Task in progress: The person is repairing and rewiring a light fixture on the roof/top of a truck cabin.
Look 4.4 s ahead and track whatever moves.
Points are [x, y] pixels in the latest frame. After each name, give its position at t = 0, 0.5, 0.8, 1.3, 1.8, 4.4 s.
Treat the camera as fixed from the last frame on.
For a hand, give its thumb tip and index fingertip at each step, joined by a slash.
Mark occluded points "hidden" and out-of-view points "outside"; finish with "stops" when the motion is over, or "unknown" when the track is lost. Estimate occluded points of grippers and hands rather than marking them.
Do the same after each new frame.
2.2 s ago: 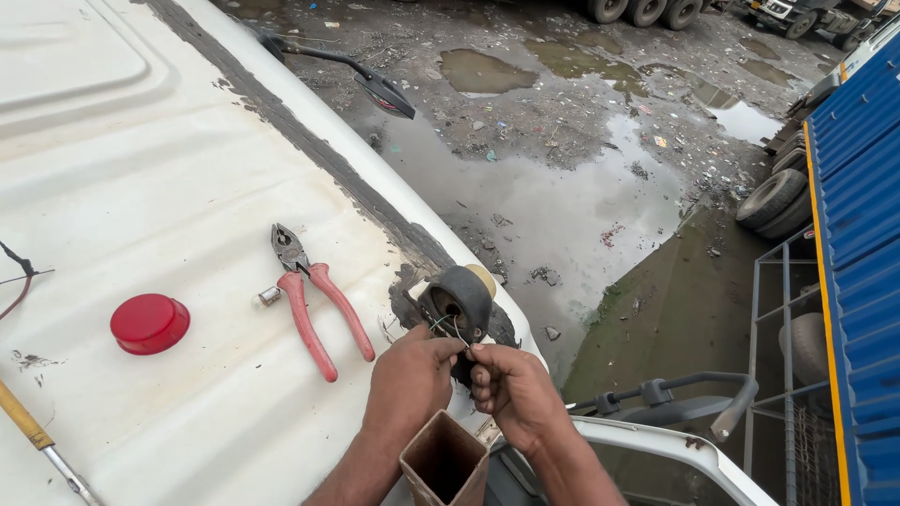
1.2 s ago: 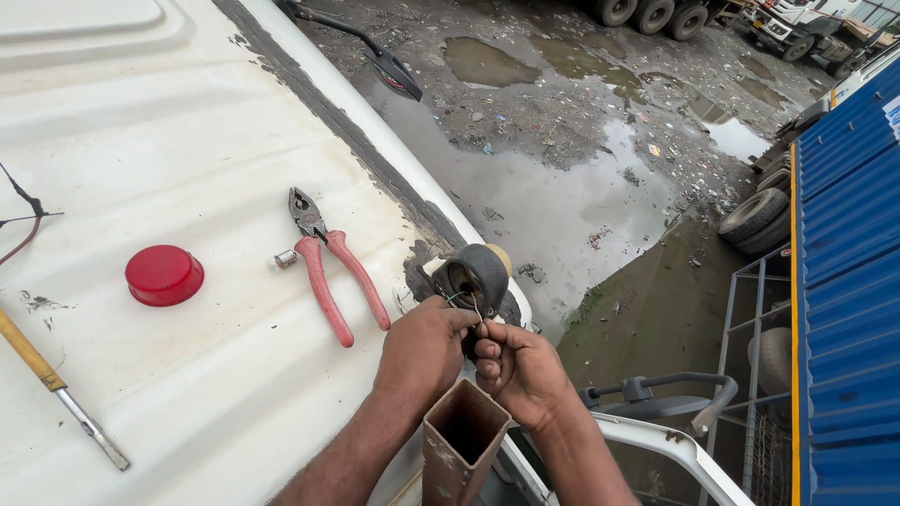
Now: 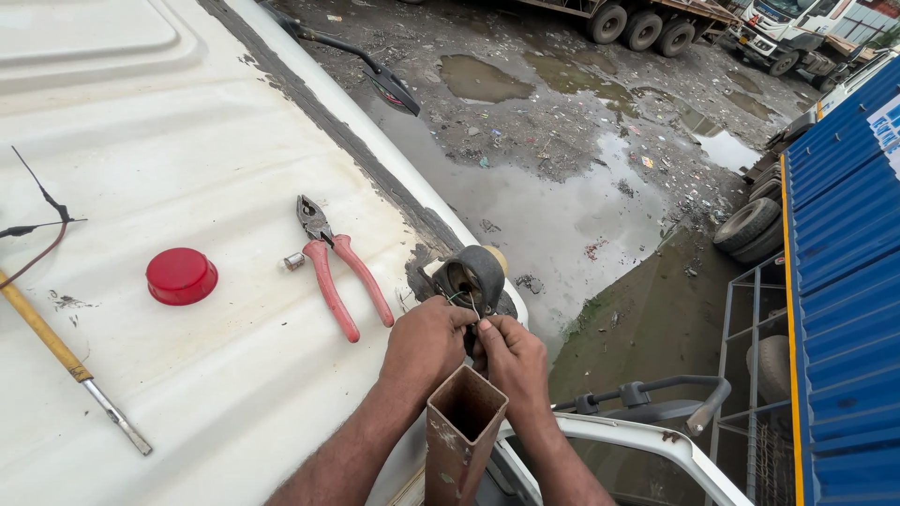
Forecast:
right hand: [485, 326]/[485, 324] [485, 328]/[489, 319] [489, 321]/[479, 337] [490, 324]/[479, 335] [488, 318]/[482, 331] outside

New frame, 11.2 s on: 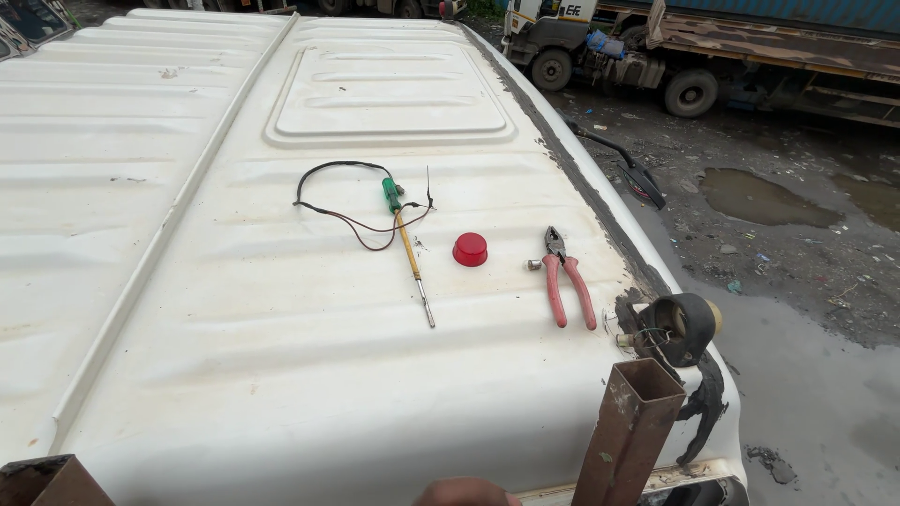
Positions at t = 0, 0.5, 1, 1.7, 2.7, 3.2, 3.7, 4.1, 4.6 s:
strip of black tape: hidden hidden [526, 499] outside outside outside [499, 452] [598, 345] [615, 361]
bulb socket with thin wires: [636, 339] [636, 339] [636, 339] [636, 339] [636, 339] [636, 339] [636, 339] [641, 356] [632, 365]

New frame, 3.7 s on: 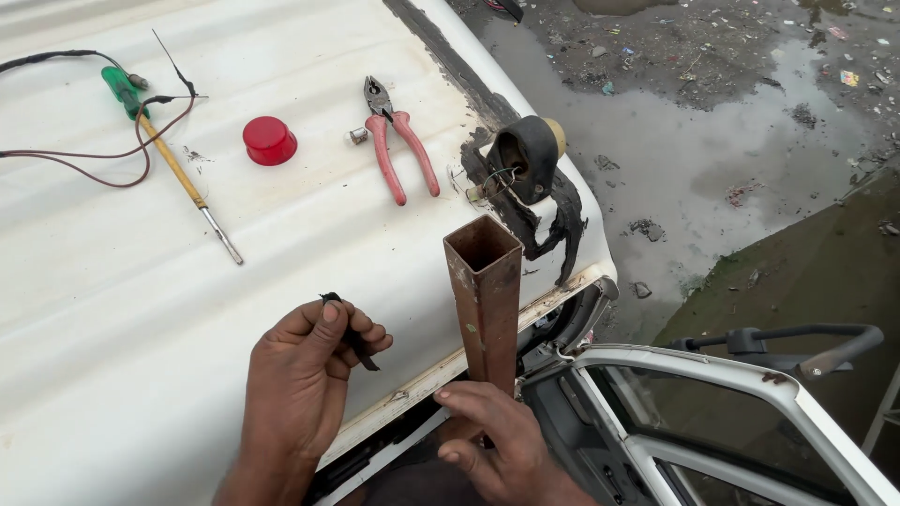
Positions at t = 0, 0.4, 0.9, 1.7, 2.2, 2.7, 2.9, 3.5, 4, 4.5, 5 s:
strip of black tape: [352, 335] [458, 189] [481, 202] [471, 202] [465, 202] [480, 204] [486, 205] [504, 207] [509, 210] [509, 209] [504, 203]
bulb socket with thin wires: [485, 187] [504, 190] [499, 202] [492, 196] [502, 204] [495, 204] [498, 206] [501, 212] stops
left hand: [344, 304]/[362, 315] [498, 177]/[490, 178] [513, 205]/[491, 199] [494, 207]/[481, 199] [493, 206]/[481, 203] [505, 211]/[485, 195] [504, 210]/[488, 192] [509, 211]/[492, 201] [511, 200]/[497, 211] [506, 195]/[495, 203] [512, 195]/[490, 199]
right hand: [440, 447]/[447, 379] [535, 211]/[525, 198] [525, 215]/[508, 208] [513, 187]/[502, 204] [527, 214]/[508, 215] [519, 212]/[509, 214] [523, 212]/[511, 216] [527, 212]/[513, 221] [531, 211]/[520, 218] [528, 212]/[522, 215] [512, 221]/[513, 220]

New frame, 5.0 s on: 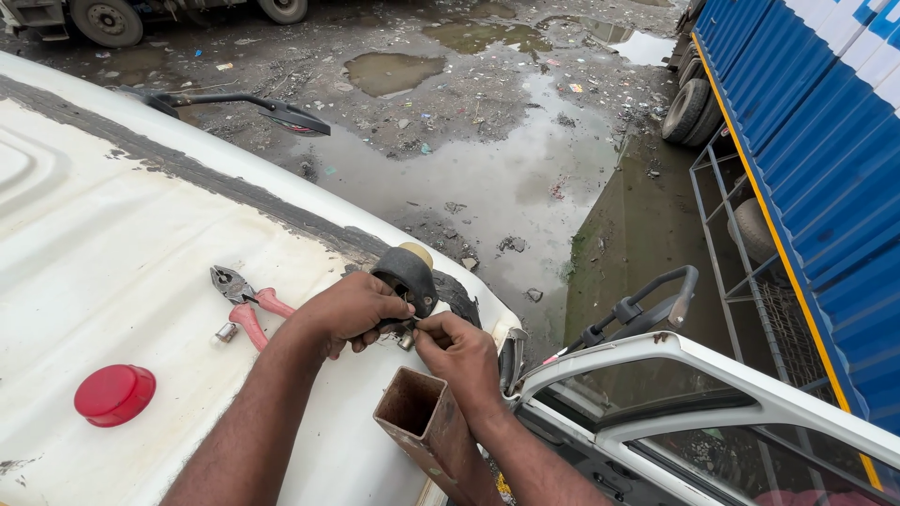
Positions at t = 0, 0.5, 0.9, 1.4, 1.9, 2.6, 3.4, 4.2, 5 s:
strip of black tape: [402, 325] [406, 325] [406, 328] [400, 326] [394, 324] [418, 307] [403, 320] [405, 323] [392, 331]
bulb socket with thin wires: [409, 332] [405, 335] [400, 339] [392, 339] [391, 335] [402, 328] [397, 316] [399, 327] [389, 330]
left hand: [406, 315]/[389, 329] [426, 298]/[409, 321] [407, 309]/[399, 324] [393, 311]/[396, 310] [402, 309]/[373, 327] [424, 291]/[407, 322] [395, 310]/[398, 306] [399, 317]/[394, 317] [395, 328]/[383, 340]
right hand: [417, 336]/[418, 333] [412, 345]/[412, 326] [415, 346]/[414, 319] [404, 312]/[399, 330] [406, 321]/[397, 337] [407, 322]/[401, 333] [417, 325]/[402, 328] [414, 335]/[403, 324] [403, 320]/[394, 339]

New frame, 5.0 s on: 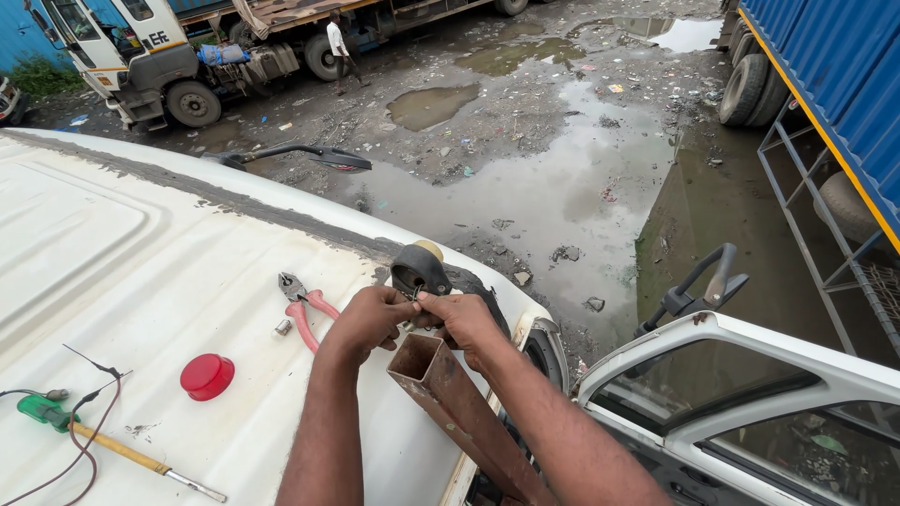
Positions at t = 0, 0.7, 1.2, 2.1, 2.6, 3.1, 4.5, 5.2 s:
strip of black tape: [416, 306] [418, 315] [420, 317] [425, 320] [438, 307] [428, 325] [429, 319] [434, 307]
bulb socket with thin wires: [413, 306] [417, 299] [419, 304] [422, 313] [426, 307] [426, 309] [428, 318] [429, 319]
left hand: [419, 304]/[411, 316] [421, 331]/[402, 344] [446, 315]/[429, 334] [416, 312]/[428, 304] [430, 313]/[423, 330] [433, 312]/[420, 333] [429, 316]/[436, 308] [433, 291]/[426, 320]
right hand: [423, 295]/[419, 314] [416, 300]/[411, 315] [435, 312]/[429, 310] [435, 318]/[425, 320] [443, 316]/[434, 320] [436, 312]/[433, 322] [438, 317]/[439, 321] [440, 316]/[444, 320]

